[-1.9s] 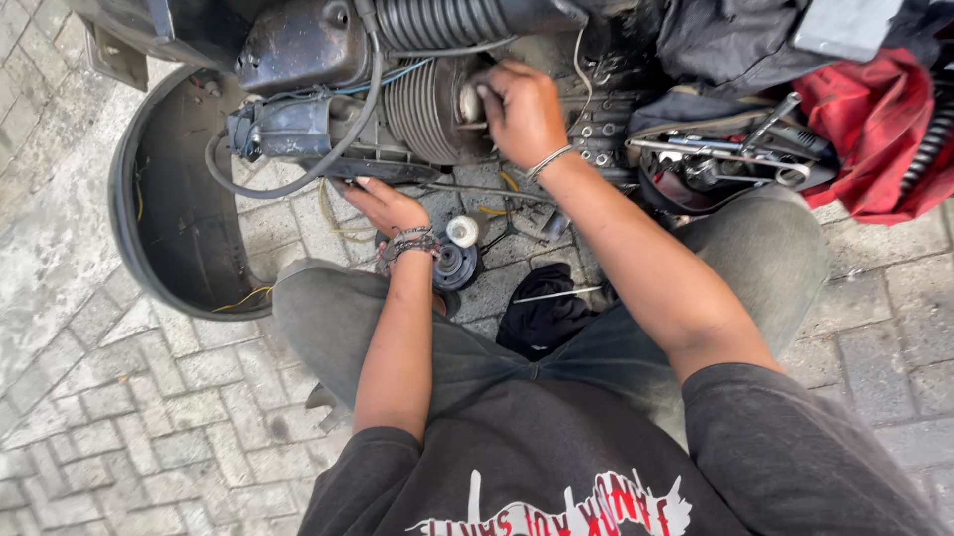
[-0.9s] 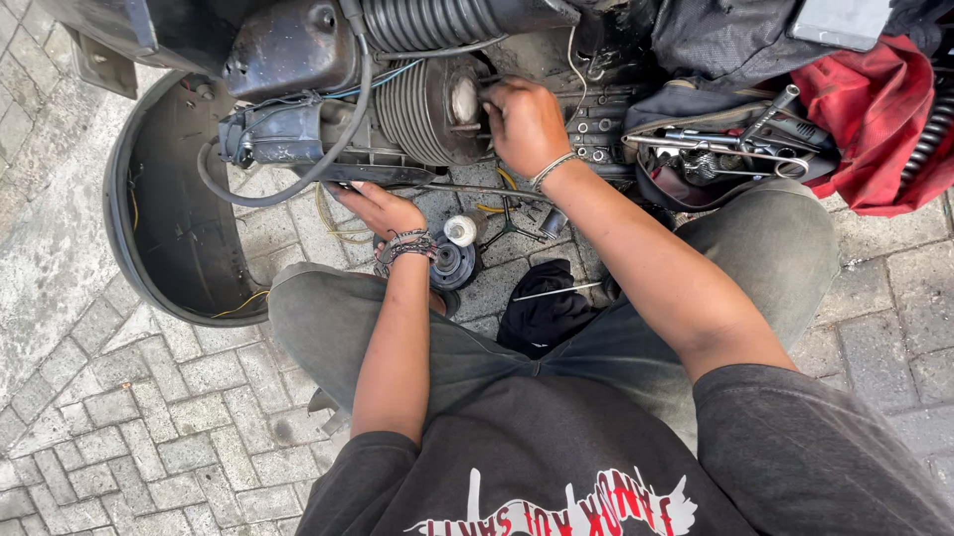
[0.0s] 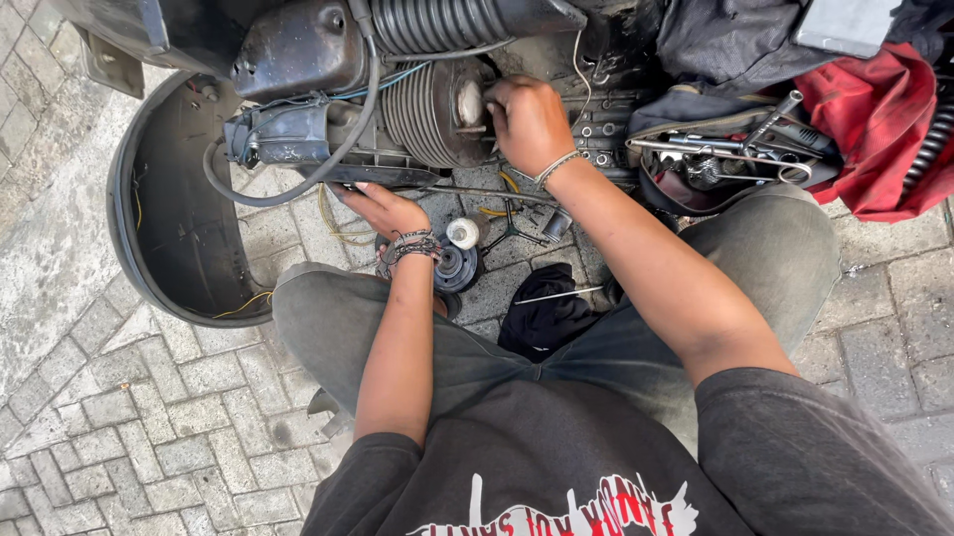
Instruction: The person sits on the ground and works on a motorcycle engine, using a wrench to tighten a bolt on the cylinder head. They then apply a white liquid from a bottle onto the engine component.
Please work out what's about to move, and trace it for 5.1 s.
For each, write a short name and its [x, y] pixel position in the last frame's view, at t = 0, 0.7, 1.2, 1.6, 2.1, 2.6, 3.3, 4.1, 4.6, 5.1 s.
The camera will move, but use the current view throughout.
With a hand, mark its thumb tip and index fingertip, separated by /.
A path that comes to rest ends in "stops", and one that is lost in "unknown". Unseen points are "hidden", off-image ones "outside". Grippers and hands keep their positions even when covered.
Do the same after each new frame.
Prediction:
small dark piece of sandpaper: [487, 100] [482, 88] [490, 94] [485, 94] [487, 92] [476, 92] [476, 89] [468, 90] [466, 90] [473, 75]
right hand: [493, 95]/[482, 92] [495, 98]/[482, 94] [494, 102]/[480, 96] [494, 101]/[481, 92] [493, 98]/[478, 88] [488, 100]/[472, 85] [487, 96]/[475, 91] [491, 104]/[470, 86] [495, 100]/[468, 83] [500, 88]/[471, 71]

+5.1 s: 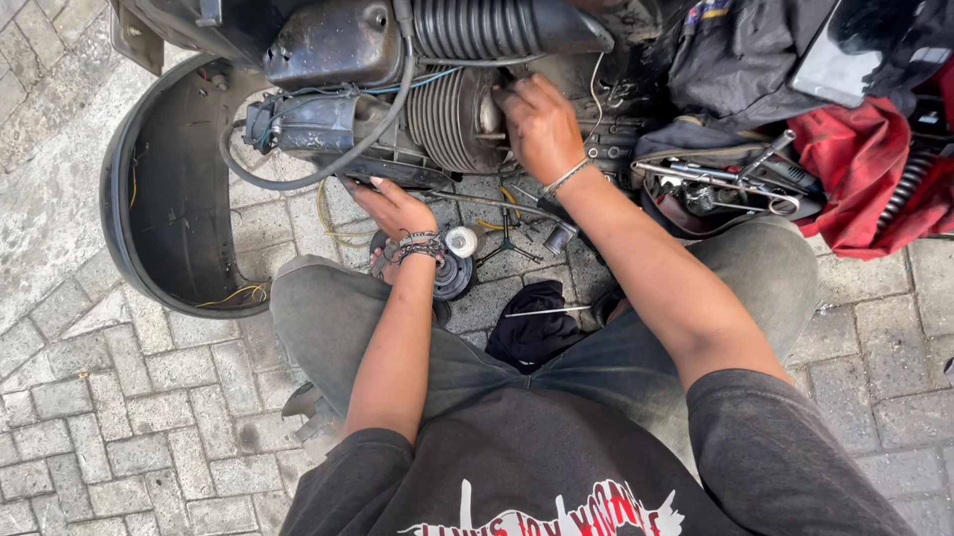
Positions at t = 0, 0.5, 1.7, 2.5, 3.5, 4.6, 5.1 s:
right hand: [523, 109]/[499, 90] [509, 112]/[497, 112] [510, 110]/[495, 109] [511, 111]/[500, 111] [516, 111]/[494, 97] [521, 110]/[501, 99] [520, 107]/[505, 99]

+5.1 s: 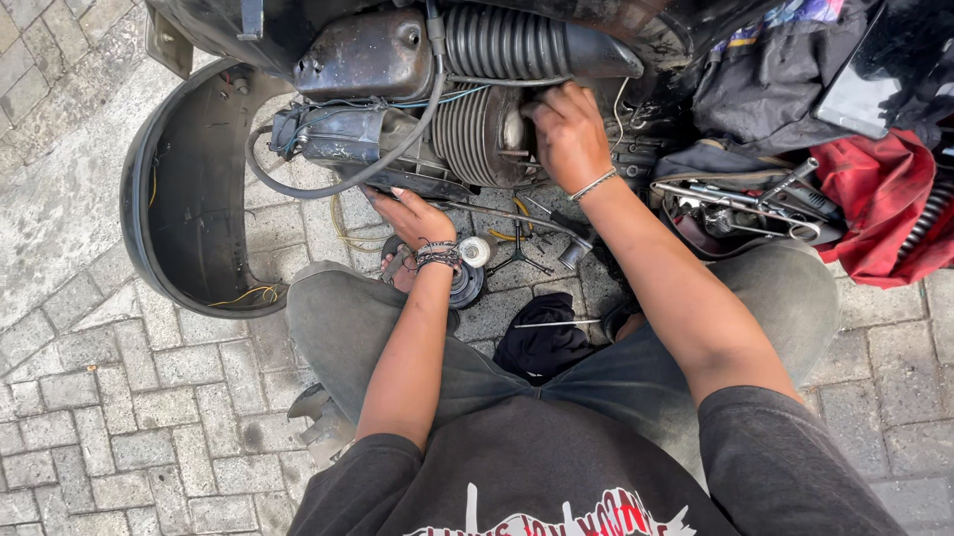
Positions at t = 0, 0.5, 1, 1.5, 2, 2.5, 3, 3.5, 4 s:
small dark piece of sandpaper: [528, 107] [527, 106] [526, 104] [537, 103] [528, 111] [526, 124] [524, 115] [523, 121] [528, 130]

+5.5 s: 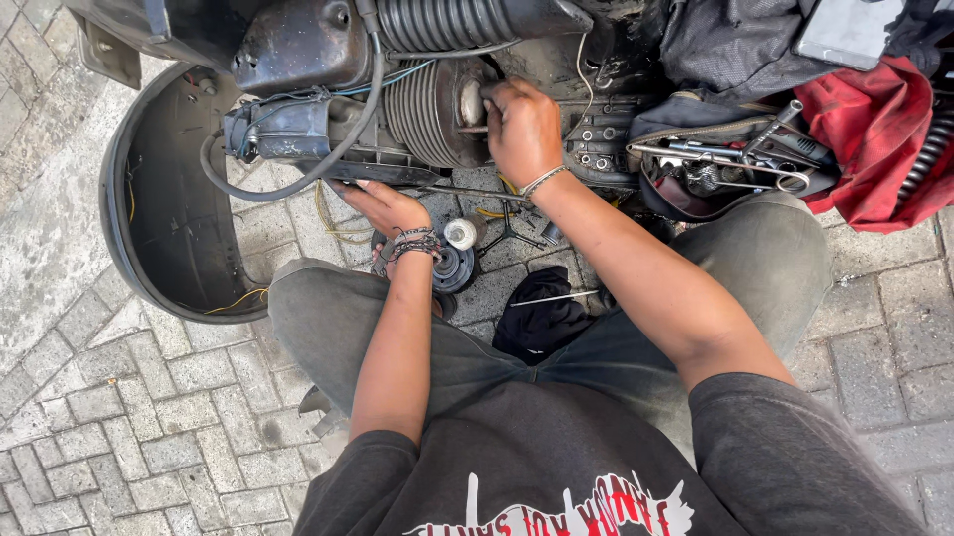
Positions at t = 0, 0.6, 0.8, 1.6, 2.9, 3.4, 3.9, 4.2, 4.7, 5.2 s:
small dark piece of sandpaper: [486, 97] [488, 96] [491, 94] [488, 95] [487, 95] [497, 100] [491, 92] [491, 90] [489, 94] [484, 118]
right hand: [497, 106]/[485, 93] [496, 104]/[483, 95] [498, 101]/[487, 95] [495, 104]/[481, 95] [493, 99]/[484, 94] [502, 107]/[490, 100] [501, 103]/[487, 97] [503, 105]/[486, 93] [507, 108]/[489, 100] [490, 127]/[478, 121]

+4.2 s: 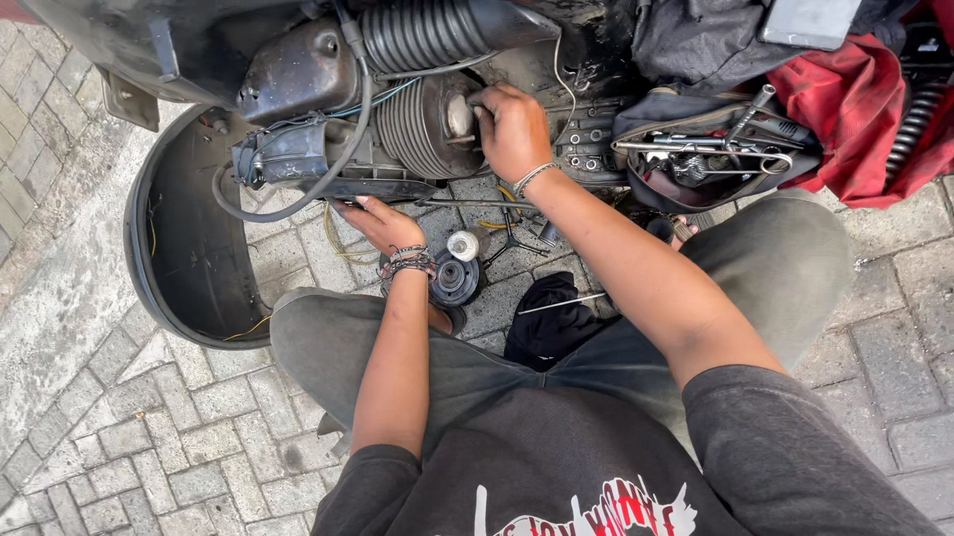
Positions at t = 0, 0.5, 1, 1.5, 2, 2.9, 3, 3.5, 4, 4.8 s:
small dark piece of sandpaper: [475, 103] [473, 106] [471, 128] [488, 124] [511, 143] [471, 157] [471, 158] [476, 124] [472, 138] [481, 130]
left hand: [360, 200]/[332, 199] [356, 202]/[327, 202] [356, 199]/[329, 200] [355, 200]/[326, 199] [411, 200]/[400, 191] [466, 177]/[464, 171] [463, 174]/[461, 166] [402, 194]/[394, 189] [360, 178]/[325, 203] [424, 182]/[330, 198]
right hand: [488, 115]/[470, 105] [492, 118]/[474, 112] [477, 137]/[465, 132] [490, 131]/[486, 118] [515, 147]/[507, 134] [467, 181]/[472, 160] [465, 179]/[470, 151] [443, 155]/[467, 142] [433, 177]/[458, 147] [447, 186]/[474, 132]

